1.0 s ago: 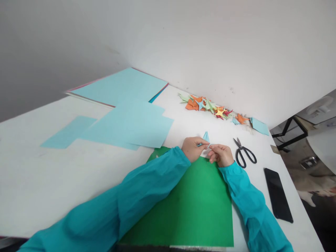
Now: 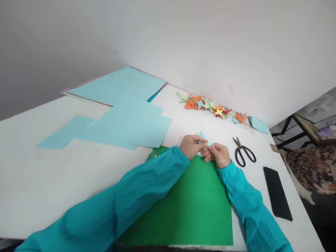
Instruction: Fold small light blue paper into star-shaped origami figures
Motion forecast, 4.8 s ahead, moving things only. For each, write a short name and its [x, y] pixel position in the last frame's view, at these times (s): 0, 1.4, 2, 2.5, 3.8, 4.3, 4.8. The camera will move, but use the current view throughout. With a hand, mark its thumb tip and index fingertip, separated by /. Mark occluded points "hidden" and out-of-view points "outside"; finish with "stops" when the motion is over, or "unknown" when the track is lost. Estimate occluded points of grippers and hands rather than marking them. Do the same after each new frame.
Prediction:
right hand: [207, 146]/[208, 150] [208, 150]/[208, 152] [214, 146]/[212, 146] [211, 151]/[207, 147] [212, 149]/[209, 148] [212, 142]/[210, 151] [210, 144]/[210, 153]

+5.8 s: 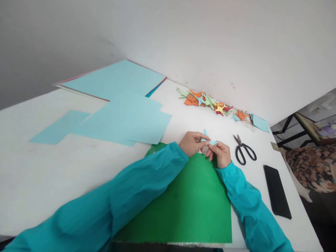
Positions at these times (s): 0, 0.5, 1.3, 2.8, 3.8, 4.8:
left hand: [211, 143]/[211, 141] [212, 145]/[211, 142] [212, 147]/[210, 144] [211, 146]/[210, 142] [212, 140]/[208, 136] [210, 151]/[212, 139]
right hand: [209, 144]/[210, 152] [214, 142]/[211, 150] [215, 140]/[211, 152] [213, 140]/[210, 151] [215, 139]/[215, 144] [213, 140]/[213, 146]

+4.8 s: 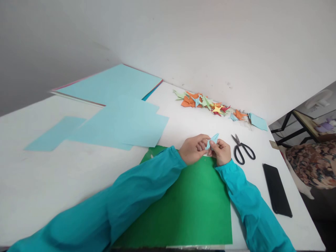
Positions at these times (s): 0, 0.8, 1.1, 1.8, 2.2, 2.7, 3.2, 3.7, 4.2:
left hand: [208, 152]/[210, 140] [209, 142]/[209, 142] [208, 144]/[209, 142] [207, 146]/[211, 145] [207, 148]/[211, 148] [206, 145]/[210, 146] [207, 145]/[207, 145] [206, 145]/[206, 145] [208, 145]/[204, 144]

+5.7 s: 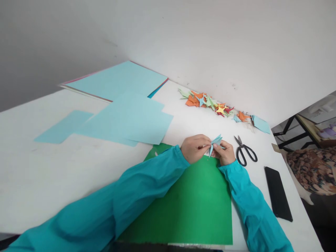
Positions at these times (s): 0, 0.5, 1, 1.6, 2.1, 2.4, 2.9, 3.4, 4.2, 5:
left hand: [209, 145]/[212, 147] [211, 143]/[210, 145] [212, 141]/[208, 141] [213, 144]/[210, 142] [213, 145]/[211, 145] [214, 146]/[211, 149] [213, 150]/[211, 153] [214, 153]/[211, 154] [216, 156]/[211, 157] [215, 148]/[209, 151]

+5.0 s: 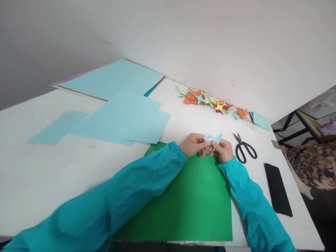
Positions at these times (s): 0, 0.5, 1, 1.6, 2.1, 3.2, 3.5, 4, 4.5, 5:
left hand: [214, 145]/[208, 149] [212, 144]/[208, 140] [210, 142]/[207, 139] [208, 146]/[208, 146] [212, 145]/[208, 144] [210, 137]/[204, 146] [212, 142]/[205, 147] [210, 141]/[206, 145] [209, 144]/[206, 146] [210, 136]/[205, 145]
right hand: [211, 143]/[210, 148] [211, 140]/[210, 147] [211, 142]/[210, 142] [211, 141]/[211, 143] [211, 142]/[211, 143] [206, 145]/[206, 149] [208, 143]/[206, 148] [212, 139]/[208, 147] [209, 142]/[208, 149] [207, 145]/[206, 153]

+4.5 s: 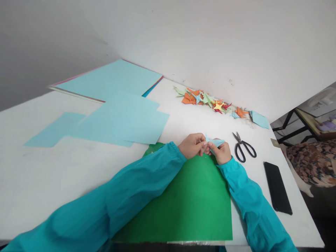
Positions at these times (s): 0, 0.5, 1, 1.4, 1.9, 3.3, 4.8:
light blue origami star: [214, 143] [213, 145] [210, 139] [207, 137] [208, 137] [206, 141] [208, 136]
left hand: [208, 144]/[205, 146] [209, 136]/[204, 145] [207, 136]/[203, 136] [209, 144]/[203, 136] [209, 144]/[208, 137] [205, 133]/[204, 133] [209, 142]/[205, 146]
right hand: [208, 142]/[207, 149] [206, 145]/[205, 153] [214, 140]/[210, 137] [208, 144]/[209, 138] [209, 143]/[212, 131] [210, 141]/[208, 138] [208, 141]/[207, 145]

